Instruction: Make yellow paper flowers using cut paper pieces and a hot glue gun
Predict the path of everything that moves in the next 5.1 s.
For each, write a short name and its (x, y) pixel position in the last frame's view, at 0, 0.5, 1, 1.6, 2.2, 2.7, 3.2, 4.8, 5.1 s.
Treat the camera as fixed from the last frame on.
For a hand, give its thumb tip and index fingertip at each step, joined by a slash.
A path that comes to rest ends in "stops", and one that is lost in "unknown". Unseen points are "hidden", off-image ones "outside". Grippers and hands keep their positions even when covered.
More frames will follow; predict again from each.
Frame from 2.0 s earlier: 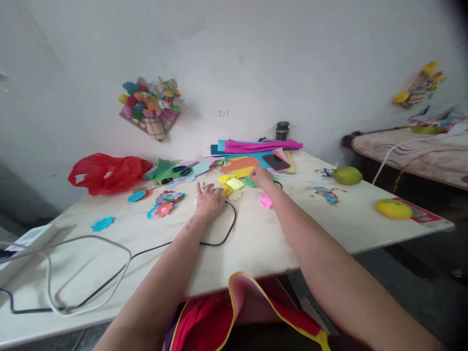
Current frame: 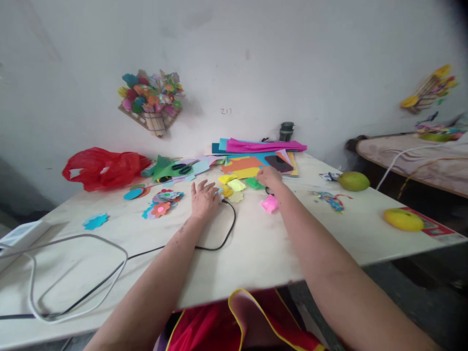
small pink plastic packet: (270, 205) (270, 205) (268, 201) (247, 194) stops
left hand: (217, 194)/(221, 191) (257, 203)/(248, 204) (265, 203)/(261, 201) (241, 195)/(237, 193) (240, 189)/(235, 195) unknown
right hand: (257, 177)/(258, 177) (258, 169)/(258, 171) (256, 170)/(255, 173) (246, 196)/(242, 193) (241, 192)/(240, 190) (240, 189)/(241, 190) (240, 187)/(238, 186) stops

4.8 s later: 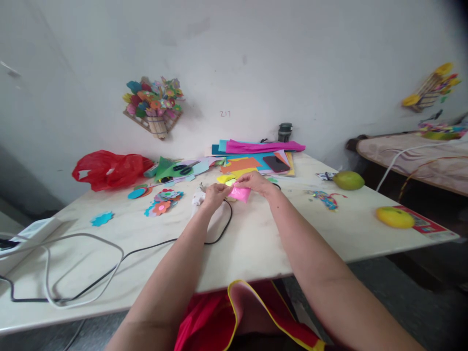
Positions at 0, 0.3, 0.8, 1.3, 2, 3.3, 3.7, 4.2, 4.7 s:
right hand: (235, 186)/(235, 184) (236, 185)/(236, 184) (236, 182)/(237, 183) (239, 178)/(240, 180) (237, 182)/(240, 184) (243, 172)/(244, 175) (238, 183)/(237, 184) (237, 188)/(237, 188) (235, 189)/(236, 189)

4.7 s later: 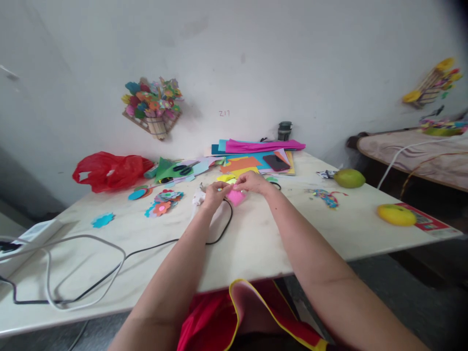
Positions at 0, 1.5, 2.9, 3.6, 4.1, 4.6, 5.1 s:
right hand: (235, 189)/(236, 189) (237, 187)/(234, 185) (240, 187)/(238, 189) (238, 176)/(241, 181) (238, 186)/(237, 185) (241, 190)/(239, 191) (242, 178)/(240, 179)

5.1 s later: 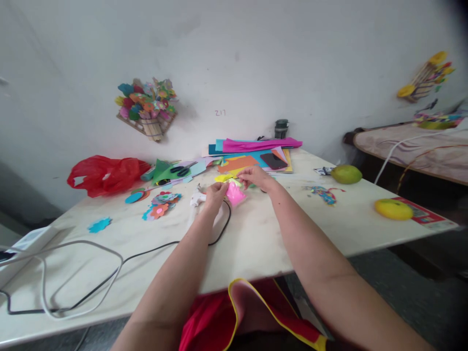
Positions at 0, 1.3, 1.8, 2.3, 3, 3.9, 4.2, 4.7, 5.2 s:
small pink plastic packet: (235, 194) (241, 197) (246, 202) stops
left hand: (228, 182)/(228, 191) (239, 184)/(239, 189) (210, 181)/(210, 185) (221, 196)/(215, 198) (207, 188)/(205, 192) (210, 188)/(210, 190) (213, 188)/(213, 189) (233, 200)/(232, 196) (231, 201)/(237, 202)
right hand: (240, 178)/(238, 178) (241, 166)/(244, 174) (240, 169)/(242, 177) (228, 187)/(232, 192) (235, 184)/(237, 187) (235, 180)/(241, 186) stops

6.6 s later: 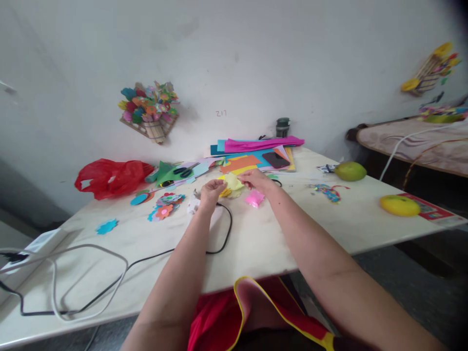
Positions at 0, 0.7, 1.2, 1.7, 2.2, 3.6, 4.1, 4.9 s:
pale yellow paper flower cutout: (231, 181) (229, 181) (223, 178) (220, 178) (218, 176) (200, 170) (194, 178) (182, 179)
left hand: (228, 184)/(224, 183) (228, 183)/(223, 190) (223, 179)/(220, 184) (222, 178)/(218, 184) (220, 177)/(217, 182) (202, 170)/(200, 176) (195, 178)/(194, 182) (185, 180)/(183, 182)
right hand: (237, 178)/(241, 182) (234, 178)/(239, 182) (235, 173)/(239, 181) (238, 171)/(241, 180) (238, 171)/(243, 181) (239, 184)/(245, 186) (245, 187)/(243, 188) (232, 183)/(235, 186)

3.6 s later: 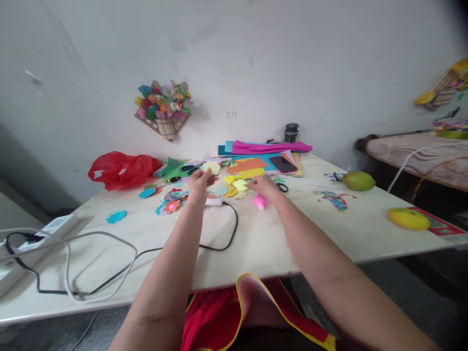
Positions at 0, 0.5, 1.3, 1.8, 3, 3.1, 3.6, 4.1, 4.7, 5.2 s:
pale yellow paper flower cutout: (211, 169) (205, 175) (193, 176) (186, 175) (212, 190) stops
white hot glue gun: (211, 202) (211, 202) (211, 202) (195, 205) (229, 183) stops
left hand: (212, 169)/(210, 174) (205, 176)/(203, 179) (195, 177)/(193, 179) (186, 176)/(185, 178) (211, 190)/(209, 191) (212, 191)/(209, 192) stops
right hand: (246, 185)/(251, 188) (251, 189)/(249, 189) (239, 183)/(242, 186) (212, 208)/(205, 195) (232, 189)/(237, 192) (230, 190)/(237, 194) stops

